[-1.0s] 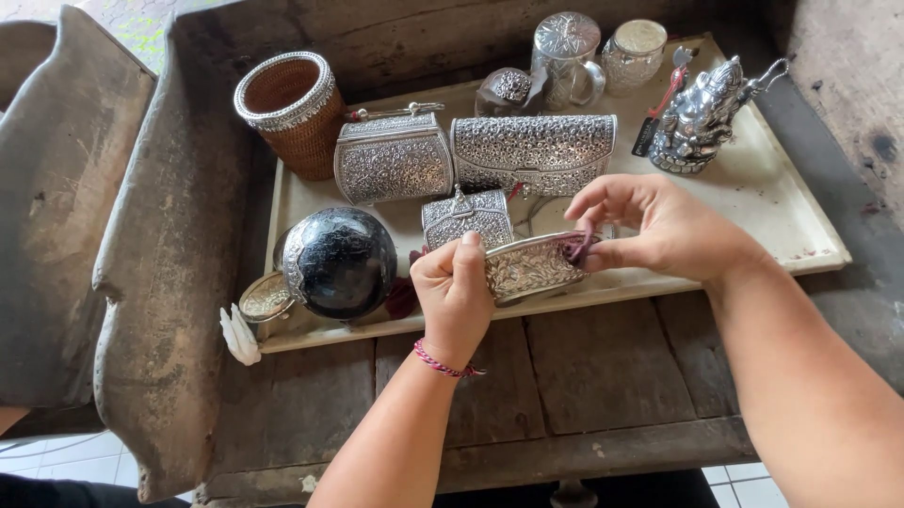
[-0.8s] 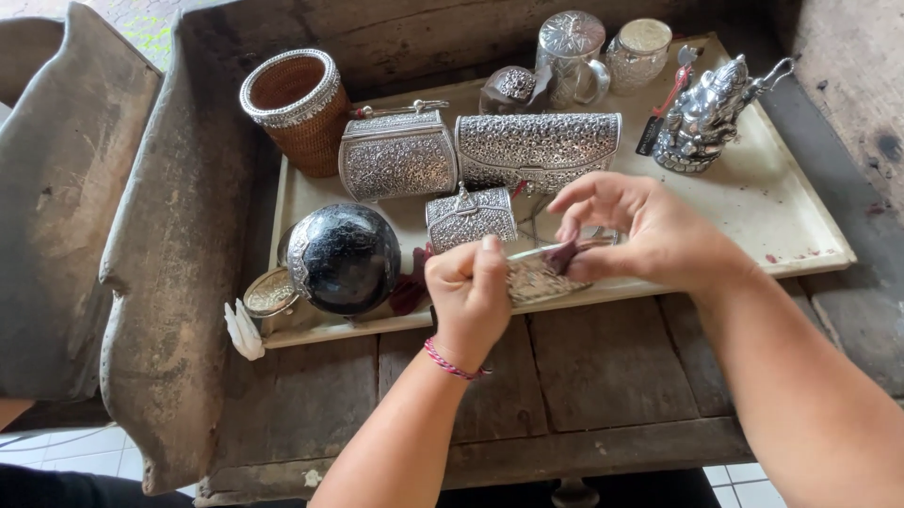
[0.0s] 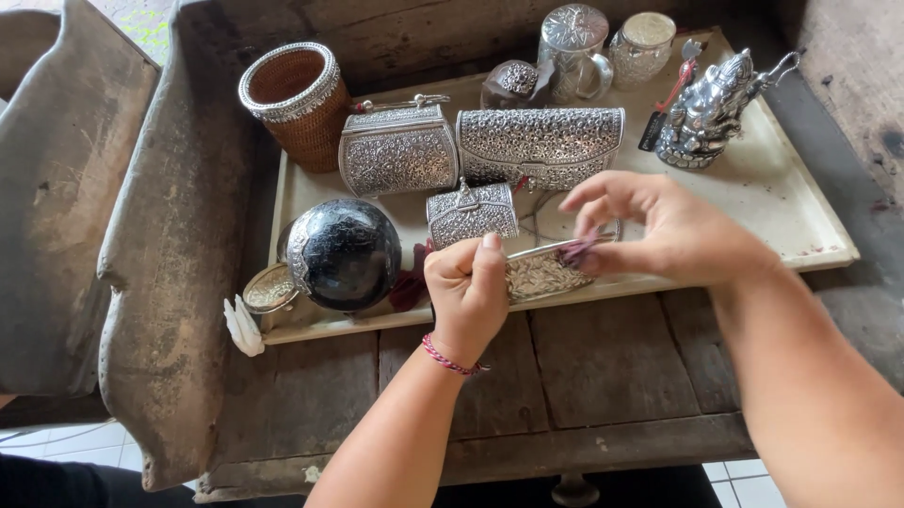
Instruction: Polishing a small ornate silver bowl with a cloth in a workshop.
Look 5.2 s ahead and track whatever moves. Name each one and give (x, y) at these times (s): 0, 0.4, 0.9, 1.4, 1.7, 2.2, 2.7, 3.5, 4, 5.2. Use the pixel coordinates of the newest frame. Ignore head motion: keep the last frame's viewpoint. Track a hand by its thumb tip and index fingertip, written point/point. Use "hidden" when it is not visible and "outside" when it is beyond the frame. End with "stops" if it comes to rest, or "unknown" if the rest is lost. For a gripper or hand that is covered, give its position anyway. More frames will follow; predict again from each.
small ornate silver bowl: (544, 271) (549, 271) (542, 255) (560, 265) (537, 250) (543, 257) (542, 264) (552, 262) (553, 269) (553, 276)
small maroon polishing cloth: (575, 254) (548, 269) (597, 229) (551, 264) (590, 227) (592, 248) (590, 241) (547, 268) (547, 261) (595, 261)
left hand: (489, 237)/(474, 288) (495, 241)/(476, 289) (469, 221)/(459, 270) (512, 228)/(485, 287) (473, 220)/(463, 275) (483, 225)/(473, 281) (495, 231)/(465, 280) (495, 228)/(466, 278) (500, 230)/(485, 285) (510, 237)/(478, 284)
right hand: (580, 269)/(564, 218) (553, 285)/(539, 234) (593, 241)/(590, 235) (551, 278)/(554, 259) (577, 247)/(580, 226) (583, 270)/(587, 244) (587, 259)/(583, 245) (551, 290)/(555, 261) (543, 287)/(551, 261) (594, 280)/(592, 263)

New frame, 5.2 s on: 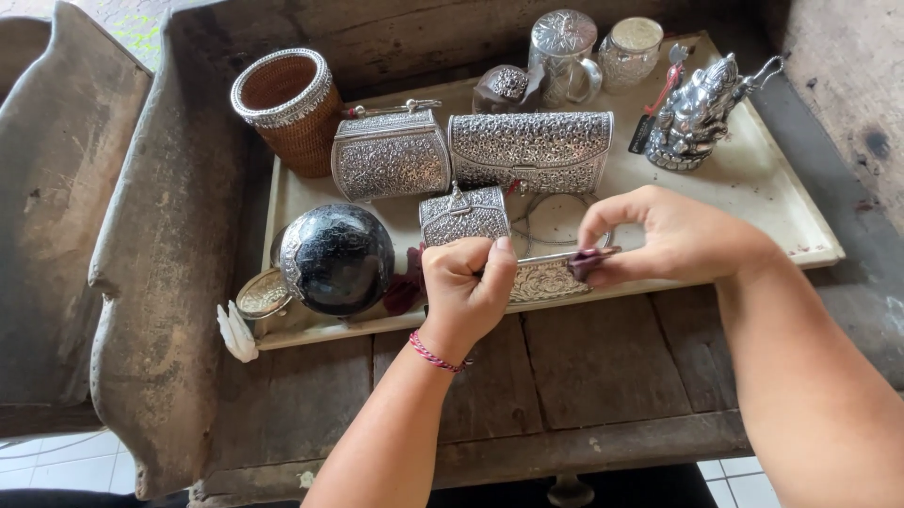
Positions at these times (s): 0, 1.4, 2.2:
small ornate silver bowl: (545, 278) (550, 272) (536, 261)
small maroon polishing cloth: (586, 262) (548, 278) (593, 230)
left hand: (502, 240)/(471, 287) (509, 244)/(478, 288) (480, 231)/(457, 281)
right hand: (586, 282)/(583, 264) (549, 305)/(552, 274) (588, 252)/(581, 238)

